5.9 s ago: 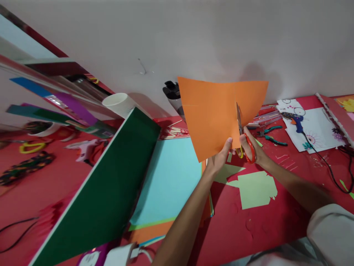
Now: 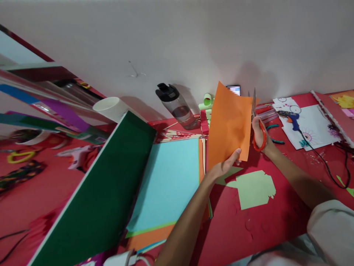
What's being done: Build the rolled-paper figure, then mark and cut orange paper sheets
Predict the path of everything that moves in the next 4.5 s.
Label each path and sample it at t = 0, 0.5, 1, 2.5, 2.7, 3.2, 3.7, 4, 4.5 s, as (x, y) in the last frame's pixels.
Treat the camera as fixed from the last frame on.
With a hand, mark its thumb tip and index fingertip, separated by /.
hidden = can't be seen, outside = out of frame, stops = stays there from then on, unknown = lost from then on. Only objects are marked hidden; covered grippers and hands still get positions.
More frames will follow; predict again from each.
large orange paper sheet: (228, 126) (229, 123) (164, 110) (206, 119) (203, 118) (209, 125) (218, 135) (214, 127) (212, 126)
smaller orange paper piece: hidden hidden (244, 135) (255, 134) (264, 134) (286, 154) stops
scissors with red and yellow handles: hidden (256, 117) (248, 136) (243, 170) (243, 170) (243, 170) (243, 170) (243, 170) (245, 155)
left hand: (239, 148)/(237, 165) (239, 148)/(235, 165) (200, 130)/(200, 133) (217, 141)/(215, 143) (215, 140)/(214, 141) (215, 149)/(211, 145) (213, 151)/(210, 146) (202, 134)/(203, 137) (200, 133)/(201, 136)

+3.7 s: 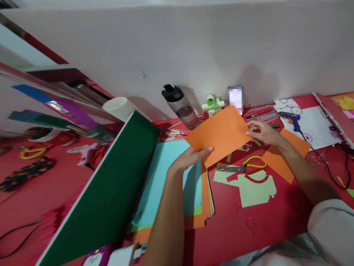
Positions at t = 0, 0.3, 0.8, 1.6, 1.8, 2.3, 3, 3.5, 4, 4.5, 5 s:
large orange paper sheet: (220, 135) (217, 127) (215, 126) (201, 112) (209, 111) (234, 120) (231, 131) (230, 129) (218, 128) (220, 139) (217, 157)
scissors with red and yellow handles: (244, 169) (244, 169) (246, 157) (249, 126) (251, 127) (257, 121) (261, 122) (262, 118) (258, 124) (265, 147) (267, 154)
left hand: (215, 150)/(212, 146) (205, 134)/(206, 137) (203, 133)/(203, 136) (195, 131)/(189, 124) (204, 133)/(200, 126) (219, 145)/(220, 134) (209, 135)/(206, 137) (208, 136)/(202, 137) (203, 141)/(200, 144) (204, 149)/(196, 155) (203, 164)/(191, 166)

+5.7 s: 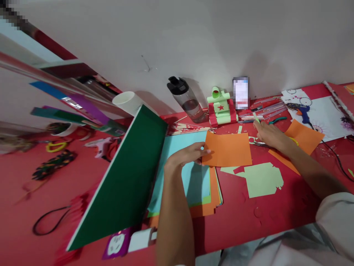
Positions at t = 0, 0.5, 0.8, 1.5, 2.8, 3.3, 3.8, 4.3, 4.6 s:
large orange paper sheet: (227, 149) (223, 147) (225, 141) (239, 153) (242, 149) stops
light green pen: (257, 119) (248, 131) (252, 129) (265, 121) (247, 133) (246, 132) (244, 145) (246, 150) (247, 150)
left hand: (216, 153)/(208, 153) (211, 149)/(203, 149) (212, 146)/(207, 145) (226, 154)/(219, 156) (242, 142)/(242, 145) (238, 140)/(236, 141) (222, 146)/(218, 146) stops
right hand: (259, 133)/(255, 127) (257, 143)/(253, 142) (265, 140)/(261, 137) (261, 132)/(256, 130) (236, 140)/(237, 139) (239, 133)/(244, 134) (239, 148)/(237, 149) (242, 153)/(243, 155) (242, 154)/(243, 155)

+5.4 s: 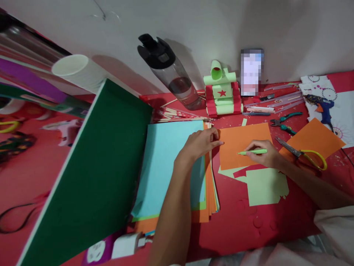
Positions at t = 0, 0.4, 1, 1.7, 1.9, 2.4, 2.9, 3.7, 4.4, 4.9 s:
light green pen: (253, 151) (251, 147) (251, 147) (252, 152) (253, 149) (250, 141) (249, 138) (250, 139) (251, 137) (249, 128)
right hand: (246, 153)/(247, 154) (245, 148)/(245, 148) (245, 148)/(245, 148) (246, 154)/(247, 156) (246, 151)/(247, 152) (244, 141)/(243, 141) (244, 140)/(243, 139) (244, 141)/(244, 140) (245, 138)/(247, 138) (243, 128)/(245, 129)

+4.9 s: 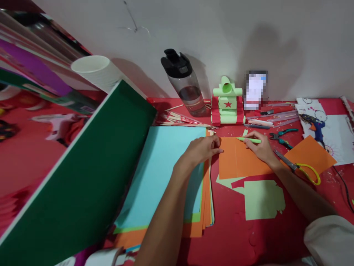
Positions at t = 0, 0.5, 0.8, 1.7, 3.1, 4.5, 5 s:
light green pen: (249, 140) (248, 140) (248, 141) (247, 140) (249, 144) (241, 143) (242, 144)
left hand: (221, 150)/(217, 148) (221, 150)/(216, 148) (221, 150)/(216, 148) (220, 151)/(216, 148) (221, 150)/(216, 148) (229, 146)/(225, 146) (231, 148)/(227, 149)

